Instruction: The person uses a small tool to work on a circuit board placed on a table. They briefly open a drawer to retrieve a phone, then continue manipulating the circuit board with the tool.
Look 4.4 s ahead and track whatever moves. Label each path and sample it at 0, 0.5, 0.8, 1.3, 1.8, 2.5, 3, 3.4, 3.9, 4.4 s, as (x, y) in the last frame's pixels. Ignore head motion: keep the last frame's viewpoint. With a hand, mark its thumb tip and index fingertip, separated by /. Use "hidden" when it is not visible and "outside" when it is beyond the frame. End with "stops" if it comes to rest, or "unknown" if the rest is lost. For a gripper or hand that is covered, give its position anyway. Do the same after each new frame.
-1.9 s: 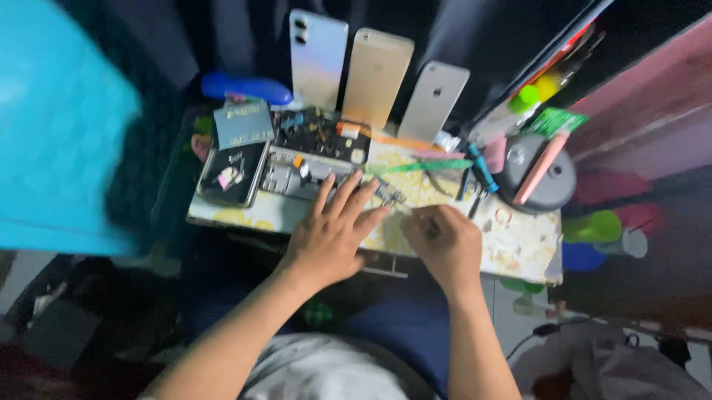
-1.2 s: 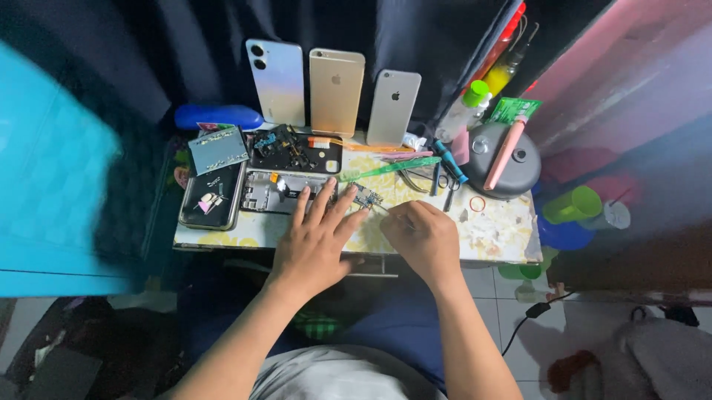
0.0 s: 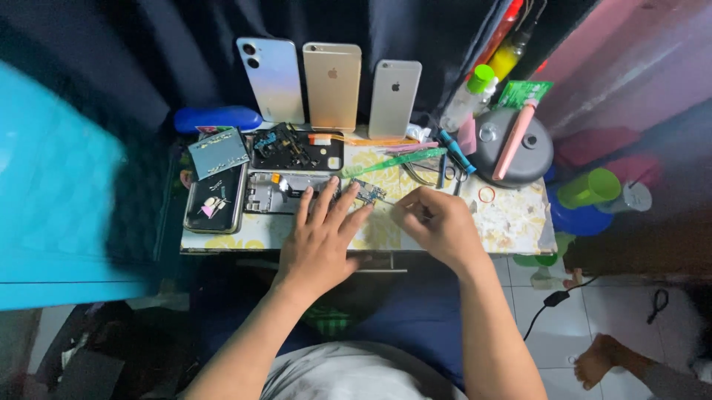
left hand: (354, 255)/(372, 206) (366, 254)/(376, 204) stops

